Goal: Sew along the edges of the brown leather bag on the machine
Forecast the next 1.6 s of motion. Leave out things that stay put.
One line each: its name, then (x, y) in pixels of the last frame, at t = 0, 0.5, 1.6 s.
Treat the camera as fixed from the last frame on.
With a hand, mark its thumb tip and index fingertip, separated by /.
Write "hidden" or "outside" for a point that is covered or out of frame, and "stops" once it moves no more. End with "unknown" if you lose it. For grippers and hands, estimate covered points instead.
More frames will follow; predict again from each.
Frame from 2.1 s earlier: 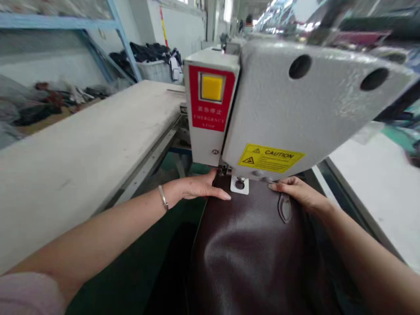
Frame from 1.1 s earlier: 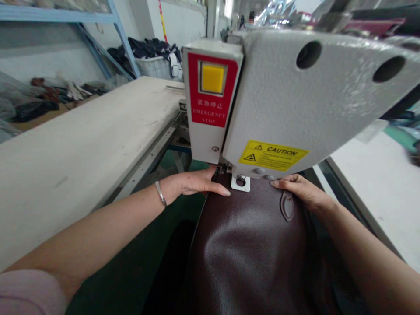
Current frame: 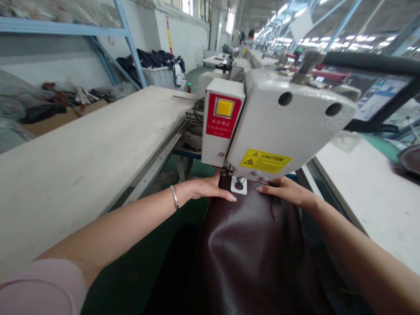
left hand: (237, 201)/(239, 178) (240, 200)/(231, 177) (238, 214)/(232, 196)
right hand: (259, 191)/(259, 190) (258, 186)/(256, 187) (266, 191)/(266, 184)

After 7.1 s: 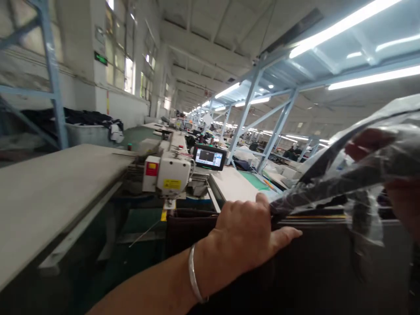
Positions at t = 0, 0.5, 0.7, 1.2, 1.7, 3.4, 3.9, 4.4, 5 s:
brown leather bag: (328, 262) outside outside outside outside (146, 257) (146, 255) (145, 256) (142, 258)
left hand: (303, 232)/(262, 199) (184, 242)/(172, 241) (160, 294)/(153, 294) (164, 269)/(151, 289) (160, 239)/(148, 261) (151, 202)/(144, 209) unknown

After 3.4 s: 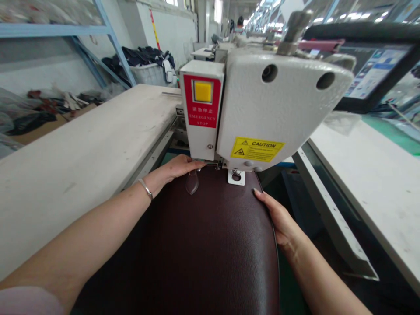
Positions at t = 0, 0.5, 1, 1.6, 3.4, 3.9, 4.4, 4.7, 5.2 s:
brown leather bag: (207, 245) (207, 246) (206, 245) (202, 248) (198, 251) (194, 250) (191, 254) (185, 312) outside
right hand: (252, 193)/(244, 187) (251, 193)/(244, 187) (249, 194)/(244, 188) (249, 195)/(244, 188) (248, 186)/(247, 178) (245, 188)/(245, 186) (249, 221)/(247, 209) (275, 290)/(268, 249) (231, 267)/(225, 234)

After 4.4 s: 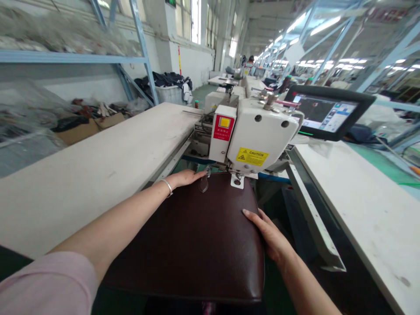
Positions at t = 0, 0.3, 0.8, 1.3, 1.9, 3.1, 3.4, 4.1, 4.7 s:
brown leather bag: (197, 236) (191, 273) (214, 311) outside (238, 281) (249, 228) (248, 227) (247, 228) (249, 230)
left hand: (207, 174)/(198, 182) (209, 197)/(194, 207) (254, 238)/(246, 233) (241, 228)/(238, 225) (217, 201)/(215, 198) (226, 177)/(230, 176) (226, 177)/(229, 176) (226, 182)/(232, 172) (227, 184)/(232, 174)
right hand: (245, 210)/(244, 206) (260, 260)/(259, 239) (229, 239)/(226, 219) (226, 238)/(228, 232) (250, 218)/(259, 227) (260, 181)/(265, 188) (260, 180)/(264, 188) (259, 181)/(265, 190) (258, 181)/(262, 187)

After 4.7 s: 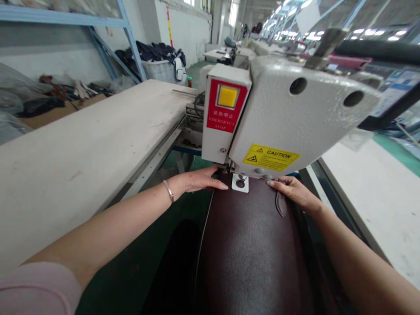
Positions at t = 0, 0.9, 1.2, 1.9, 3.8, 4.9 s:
brown leather bag: (256, 248) (256, 250) (258, 248) (254, 251) outside (196, 248)
right hand: (268, 182)/(271, 188) (262, 183)/(263, 180) (266, 182)/(265, 181) (262, 181)/(262, 183) (309, 265)/(269, 255) (256, 187)/(256, 179)

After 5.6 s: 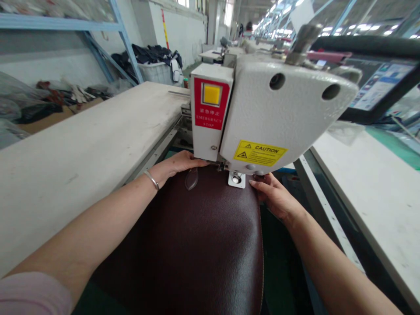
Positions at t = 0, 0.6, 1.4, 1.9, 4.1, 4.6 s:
brown leather bag: (197, 241) (196, 241) (194, 237) (195, 238) (190, 256) (212, 296)
right hand: (251, 182)/(252, 170) (252, 185)/(253, 171) (249, 184)/(254, 172) (245, 183)/(250, 174) (246, 202)/(255, 182) (256, 241)/(262, 221)

